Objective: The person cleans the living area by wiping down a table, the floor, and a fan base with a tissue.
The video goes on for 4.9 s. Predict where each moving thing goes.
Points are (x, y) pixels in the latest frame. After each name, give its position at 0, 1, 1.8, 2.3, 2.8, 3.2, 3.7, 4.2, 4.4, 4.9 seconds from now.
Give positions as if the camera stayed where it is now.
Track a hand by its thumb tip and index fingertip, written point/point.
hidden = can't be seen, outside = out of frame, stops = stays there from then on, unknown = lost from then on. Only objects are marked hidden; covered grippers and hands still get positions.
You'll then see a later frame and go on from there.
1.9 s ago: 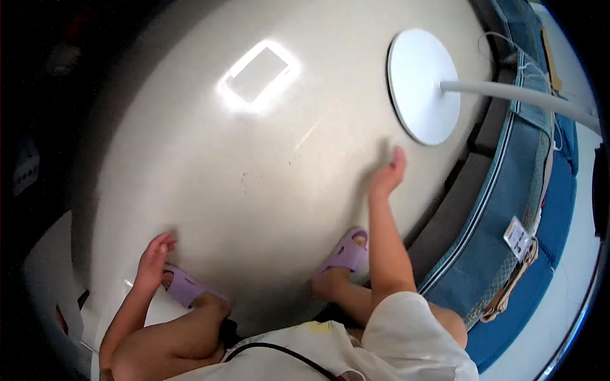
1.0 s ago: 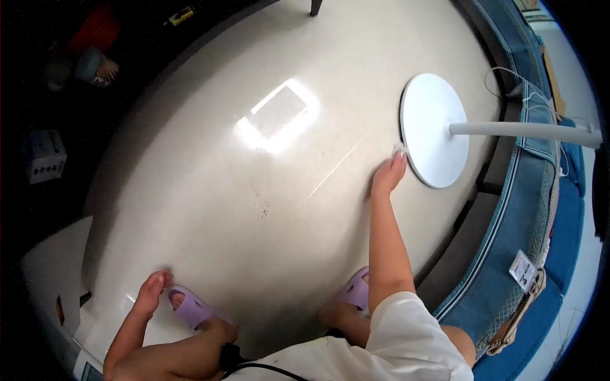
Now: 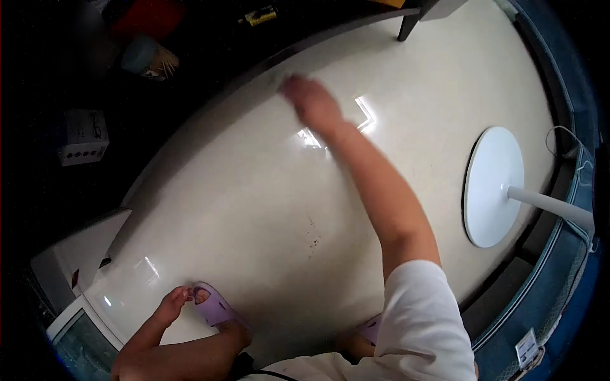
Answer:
crumpled white tissue: (282, 84) hidden hidden (202, 153) (250, 196) (277, 167) (313, 132) (346, 102) (257, 182) (351, 168)
left hand: (185, 291)/(190, 288) (236, 238)/(206, 189) (233, 236)/(206, 190) (230, 237)/(210, 190) (194, 256)/(184, 224) (179, 282)/(164, 257) (178, 283)/(164, 260) (175, 285)/(164, 263) (180, 283)/(171, 261) (184, 266)/(175, 244)
right hand: (299, 102)/(286, 90) (298, 128)/(285, 114) (308, 40)/(312, 25) (222, 169)/(207, 164) (278, 201)/(264, 192) (252, 114)/(244, 105) (240, 288)/(233, 289) (359, 124)/(347, 106) (288, 187)/(265, 184) (361, 187)/(346, 174)

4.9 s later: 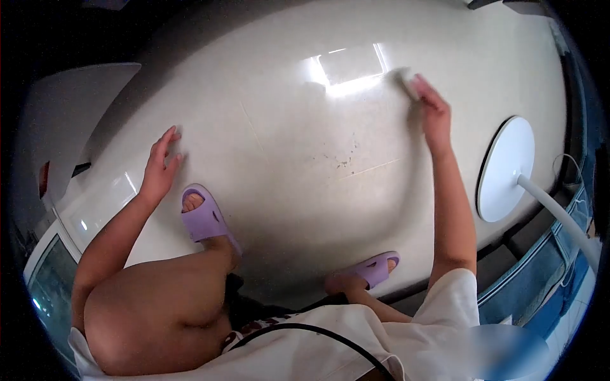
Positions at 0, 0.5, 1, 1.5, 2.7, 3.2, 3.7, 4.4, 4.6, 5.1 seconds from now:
crumpled white tissue: (410, 82) (304, 171) (422, 170) (305, 146) (378, 256) (334, 154) (426, 215) (319, 256) (285, 290) (320, 206)
left hand: (178, 159)/(174, 128) (211, 155)/(206, 119) unknown
right hand: (414, 104)/(404, 86) (327, 185)/(317, 179) (402, 189)/(418, 171) (321, 164)/(314, 152) (366, 256)/(374, 253) (323, 170)/(337, 162) (412, 215)/(423, 216) (309, 261)/(317, 258) (287, 291)/(292, 290) (300, 203)/(320, 206)

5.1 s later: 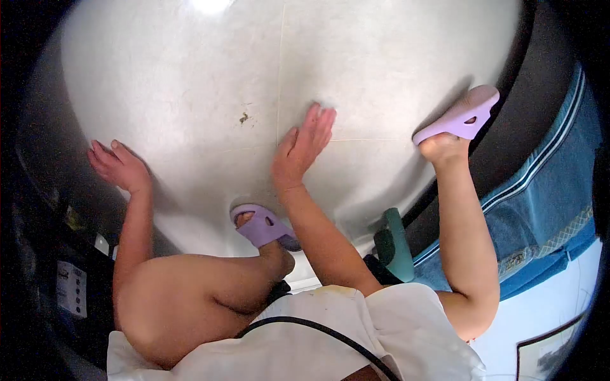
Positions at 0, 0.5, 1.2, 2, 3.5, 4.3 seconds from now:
crumpled white tissue: (324, 108) (351, 207) (271, 127) (368, 95) (234, 103) outside
left hand: (115, 140)/(94, 141) (116, 140)/(95, 141) (115, 140)/(92, 140) (122, 123)/(99, 118) (147, 97)/(124, 87) (143, 100)/(120, 89)
right hand: (303, 129)/(324, 107) (341, 208)/(362, 201) (224, 157)/(265, 130) (326, 106)/(362, 93) (248, 94)/(216, 73) outside

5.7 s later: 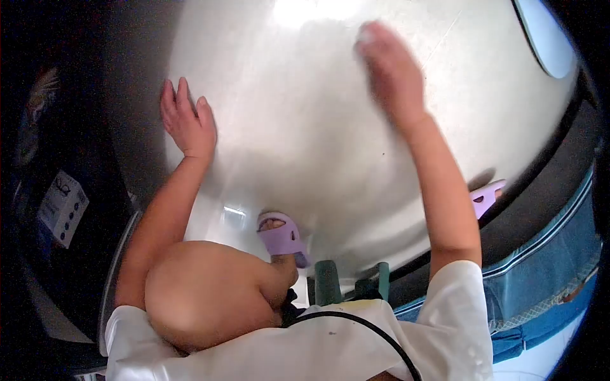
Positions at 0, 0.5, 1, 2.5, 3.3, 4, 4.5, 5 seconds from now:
crumpled white tissue: (365, 34) (470, 56) (394, 161) hidden (388, 205) (359, 223) (332, 203) (285, 143)
right hand: (377, 59)/(364, 44) (475, 69)/(472, 51) (396, 173)/(393, 159) (325, 211)/(326, 208) (384, 208)/(389, 204) (360, 219)/(366, 218) (326, 199)/(340, 201) (282, 143)/(294, 127)

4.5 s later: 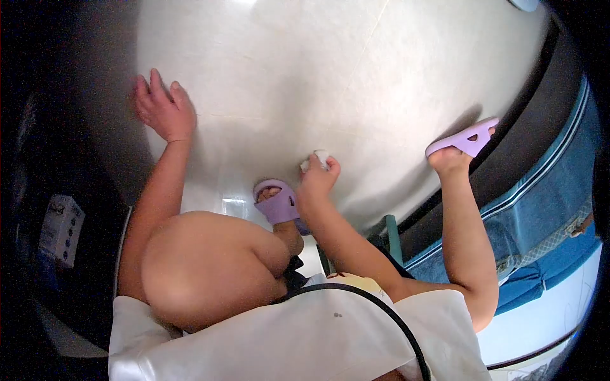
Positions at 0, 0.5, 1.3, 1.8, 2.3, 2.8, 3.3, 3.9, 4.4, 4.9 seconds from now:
crumpled white tissue: (317, 159) (253, 102) (326, 91) (278, 50) (283, 176) (290, 185) (282, 73) (303, 121) (426, 85) (509, 76)
left hand: (175, 82)/(154, 71) (181, 83)/(160, 70) (224, 67)/(204, 51) (248, 80)/(232, 58) (270, 184)/(272, 164) (296, 183)/(288, 183) (290, 186)/(288, 174) (285, 184)/(287, 175) (292, 183)/(293, 172) (332, 242)/(327, 226)
right hand: (311, 155)/(325, 156) (250, 103)/(258, 86) (326, 94)/(331, 71) (284, 46)/(289, 22) (296, 179)/(285, 176) (305, 188)/(288, 187) (293, 64)/(279, 63) (318, 125)/(305, 121) (444, 92)/(438, 92) (511, 76)/(513, 73)

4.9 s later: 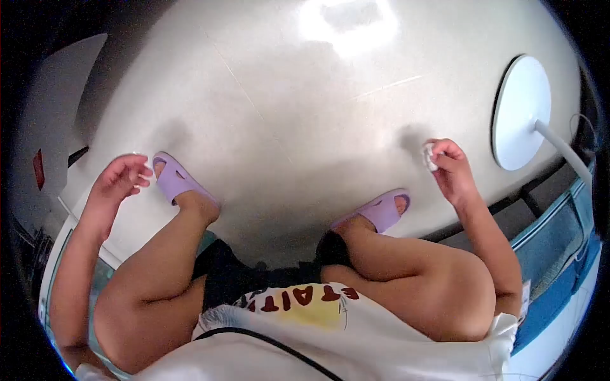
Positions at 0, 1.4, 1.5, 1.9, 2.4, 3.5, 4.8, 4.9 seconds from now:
crumpled white tissue: (430, 155) (437, 149) (438, 146) (360, 170) hidden hidden (427, 32) hidden
left hand: (136, 172)/(145, 162) (447, 155)/(433, 149) (446, 154)/(427, 142) (360, 178)/(363, 170) (285, 240)/(284, 236) (275, 238)/(274, 230) (441, 22)/(432, 15) (435, 70)/(434, 69)
right hand: (433, 157)/(436, 152) (438, 158)/(442, 152) (438, 159)/(441, 151) (420, 176)/(419, 149) (436, 174)/(433, 160) (444, 171)/(439, 160) (451, 169)/(450, 156) (452, 166)/(454, 150)

